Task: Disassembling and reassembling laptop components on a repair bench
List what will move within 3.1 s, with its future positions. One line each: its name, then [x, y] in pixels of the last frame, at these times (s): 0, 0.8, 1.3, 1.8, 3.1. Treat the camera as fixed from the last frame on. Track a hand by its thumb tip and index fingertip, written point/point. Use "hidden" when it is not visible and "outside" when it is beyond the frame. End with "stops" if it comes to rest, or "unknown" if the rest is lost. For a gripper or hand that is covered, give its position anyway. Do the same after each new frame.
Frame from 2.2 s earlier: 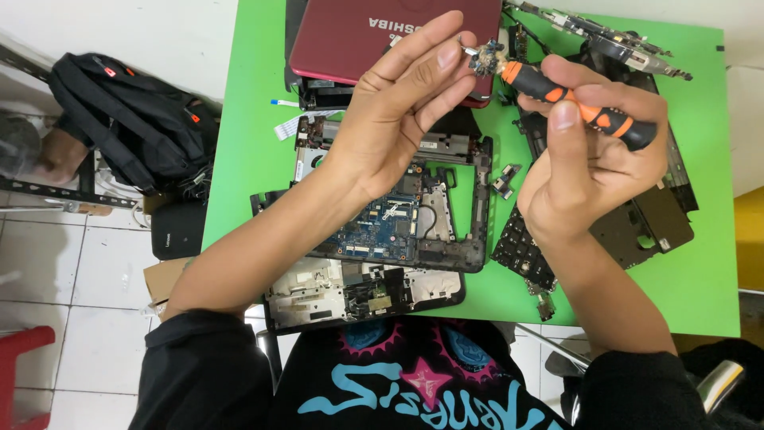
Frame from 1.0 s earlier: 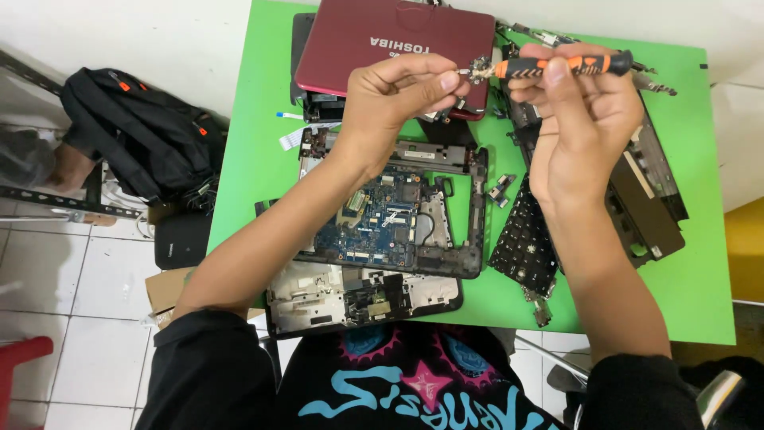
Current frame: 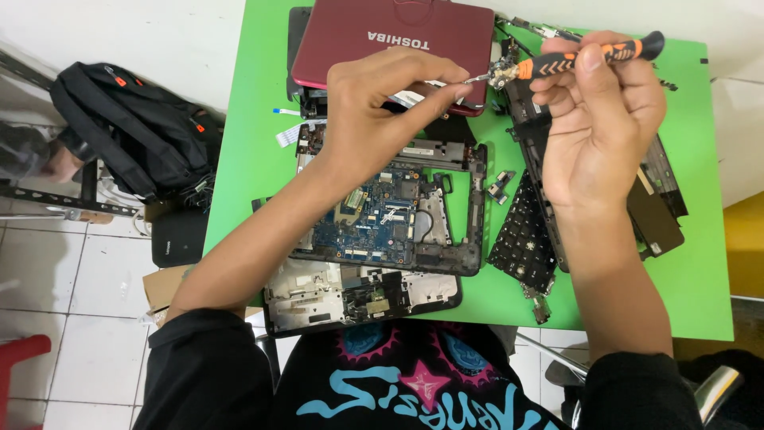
orange and black screwdriver: [571, 61] [584, 70] [580, 63] [573, 67] [553, 68]
right hand: [585, 54]/[582, 44] [586, 64]/[591, 53] [588, 56]/[591, 51] [579, 60]/[580, 51] [575, 57]/[578, 61]

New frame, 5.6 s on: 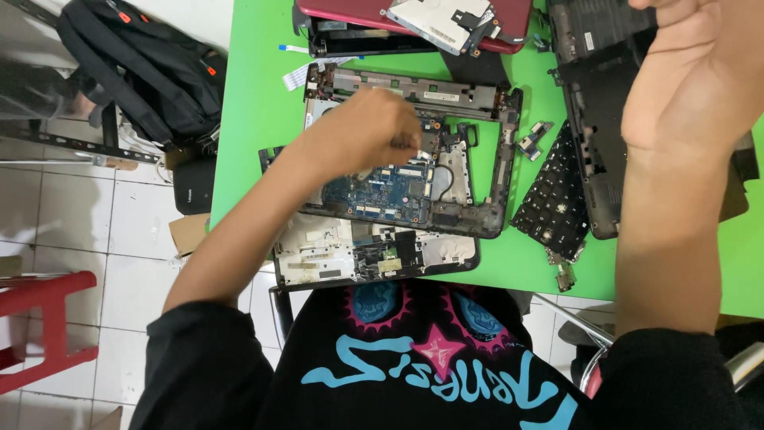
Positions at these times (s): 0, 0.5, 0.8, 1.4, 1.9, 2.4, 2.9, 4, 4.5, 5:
orange and black screwdriver: hidden hidden hidden hidden hidden hidden hidden [498, 105] [488, 108] [484, 112]
small silver metal bracket: [423, 155] [433, 150] [431, 144] [435, 141] [437, 142] [438, 140] stops
left hand: [409, 150]/[402, 157] [430, 143]/[435, 138] [420, 145]/[422, 137] [429, 147]/[420, 144] [433, 157]/[425, 137] [434, 157]/[429, 135] [434, 157]/[430, 133] [430, 144]/[427, 133] stops

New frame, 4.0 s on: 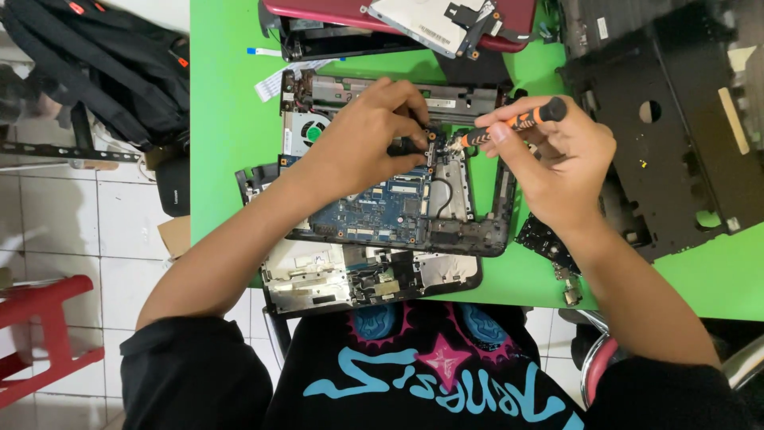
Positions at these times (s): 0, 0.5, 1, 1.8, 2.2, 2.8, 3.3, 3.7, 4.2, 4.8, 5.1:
orange and black screwdriver: [501, 128] [491, 132] [485, 136] [486, 137] [482, 140] [483, 139] [468, 129] [457, 131] [459, 134] [467, 129] [482, 123]
right hand: [494, 126]/[494, 121] [484, 130]/[488, 125] [477, 134]/[480, 128] [476, 134]/[477, 129] [473, 137]/[475, 130] [472, 135]/[474, 129] [455, 129]/[462, 122] [443, 132]/[449, 122] [445, 134]/[448, 126] [453, 128]/[457, 123] [466, 122]/[475, 115]

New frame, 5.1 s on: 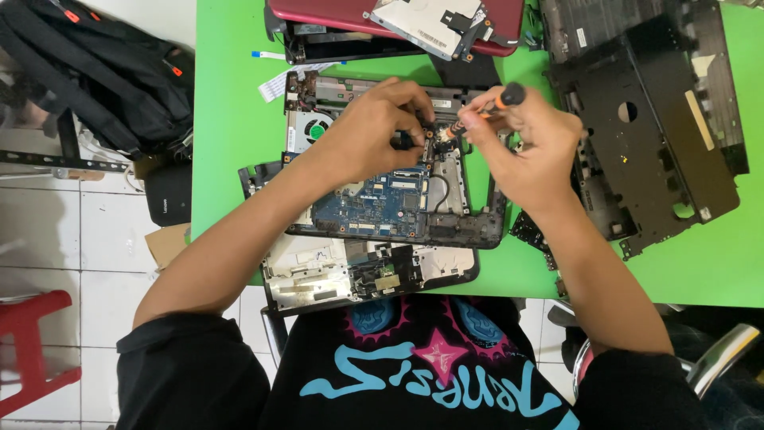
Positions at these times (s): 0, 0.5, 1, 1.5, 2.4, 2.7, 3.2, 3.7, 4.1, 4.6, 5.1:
orange and black screwdriver: [480, 115] [518, 95] [516, 98] [518, 98] [514, 103] [509, 103] [511, 98] [514, 97] stops
left hand: [422, 155]/[420, 149] [441, 146]/[437, 131] [440, 129]/[437, 125] [440, 132]/[440, 127] [440, 136]/[439, 134] [440, 137]/[443, 132] [441, 136]/[448, 129] [436, 129]/[438, 115] [440, 130]/[441, 128] [441, 133]/[440, 129] [428, 158]/[417, 144]
right hand: [465, 113]/[473, 107] [523, 81]/[524, 85] [517, 86]/[518, 90] [519, 88]/[520, 91] [510, 94]/[511, 96] [507, 95]/[506, 97] [511, 90]/[514, 91] [519, 86]/[520, 89] stops

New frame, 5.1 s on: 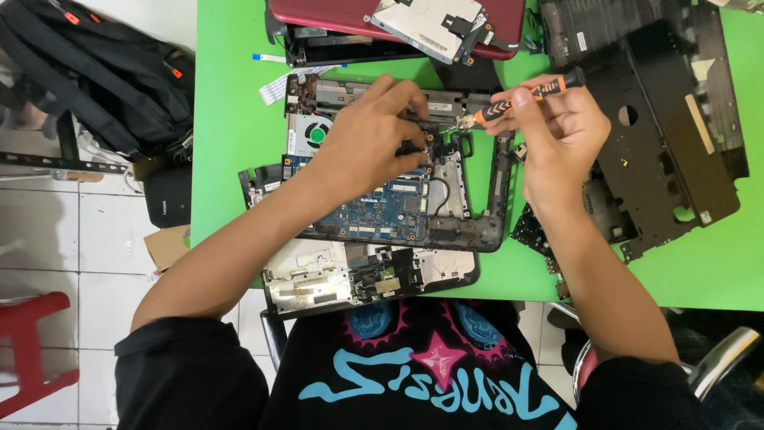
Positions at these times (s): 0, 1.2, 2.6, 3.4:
orange and black screwdriver: [517, 102] [504, 109] [476, 127] [463, 135]
right hand: [518, 91]/[520, 95] [501, 100]/[502, 102] [467, 126]/[477, 121] [445, 134]/[455, 130]

